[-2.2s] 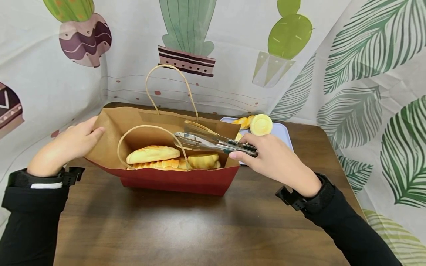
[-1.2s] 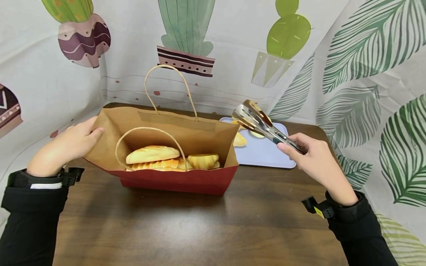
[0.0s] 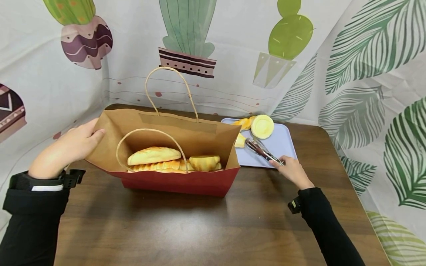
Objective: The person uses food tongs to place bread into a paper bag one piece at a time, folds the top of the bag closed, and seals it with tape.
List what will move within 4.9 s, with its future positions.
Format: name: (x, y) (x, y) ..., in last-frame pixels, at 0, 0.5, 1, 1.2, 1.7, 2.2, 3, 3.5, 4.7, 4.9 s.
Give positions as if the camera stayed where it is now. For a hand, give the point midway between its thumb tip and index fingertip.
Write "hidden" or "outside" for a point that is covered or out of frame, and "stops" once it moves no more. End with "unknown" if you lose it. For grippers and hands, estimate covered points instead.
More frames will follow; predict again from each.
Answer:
metal food tongs: (268, 154) (268, 159) (267, 162) (270, 160) (280, 151) (292, 143) (257, 142) (208, 137) (205, 152) (211, 146)
oblong bread roll: (240, 140) (240, 140) (239, 141) (240, 138) (238, 120) (244, 103) (187, 131) (157, 145) (155, 160) (155, 159)
right hand: (270, 163) (267, 166) (266, 169) (269, 167) (281, 161) (294, 156) (270, 158) (224, 145) (217, 155) (224, 149)

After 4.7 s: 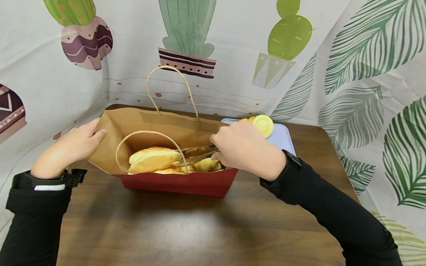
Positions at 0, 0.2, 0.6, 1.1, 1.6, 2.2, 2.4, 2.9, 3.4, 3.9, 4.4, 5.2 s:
metal food tongs: (205, 152) (212, 146) (225, 136) (252, 128) (274, 115) (273, 136) (273, 137) (270, 139) (275, 138) (286, 139) (290, 137) (284, 132)
round pale bun: (264, 125) (264, 125) (264, 125) (264, 125) (264, 125) (264, 125) (264, 125) (262, 126) (264, 126) (269, 127) (262, 119) (232, 102)
right hand: (217, 155) (224, 149) (237, 139) (265, 137) (281, 124) (277, 146) (276, 147) (272, 146) (278, 146) (289, 149) stops

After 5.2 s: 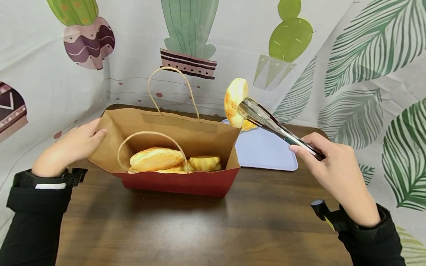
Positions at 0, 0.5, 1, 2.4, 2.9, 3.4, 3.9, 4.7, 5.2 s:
metal food tongs: (285, 133) (253, 145) (207, 142) (239, 125) (263, 110) (268, 123) (263, 137) (258, 139) (259, 139)
round pale bun: (236, 103) (196, 130) (165, 145) (204, 163) stops
right hand: (291, 150) (266, 159) (226, 150) (252, 132) (272, 122) (271, 131) (265, 148) (257, 145) (260, 147)

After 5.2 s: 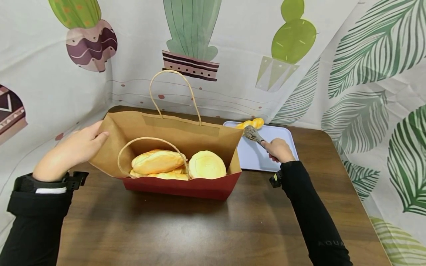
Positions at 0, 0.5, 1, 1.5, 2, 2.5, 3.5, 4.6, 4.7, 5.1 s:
metal food tongs: (261, 141) (273, 142) (283, 134) (295, 135) (282, 134) (241, 139) (189, 142) (252, 131) (263, 134) (295, 135)
twisted golden bread: (250, 124) (251, 126) (253, 120) (250, 117) (218, 112) (179, 125) (167, 146) stops
right hand: (262, 149) (275, 150) (290, 145) (312, 148) (314, 149) (271, 150) (207, 137) (262, 141) (270, 142) (298, 144)

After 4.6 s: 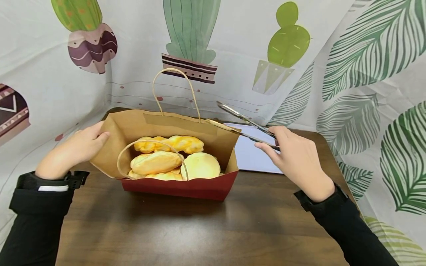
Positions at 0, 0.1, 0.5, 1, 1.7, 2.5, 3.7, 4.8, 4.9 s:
metal food tongs: (250, 129) (261, 133) (290, 134) (306, 148) (307, 157) (303, 151) (308, 159) stops
red paper bag: (170, 159) (170, 159) (170, 159) (170, 159) (171, 159) (171, 159) (168, 158) (158, 137) (159, 133)
left hand: (108, 127) (108, 128) (108, 128) (108, 128) (107, 128) (109, 126) (120, 164) (114, 137) (115, 133)
right hand: (260, 140) (267, 142) (294, 144) (307, 156) (309, 165) (297, 154) (216, 185) (204, 161) (204, 157)

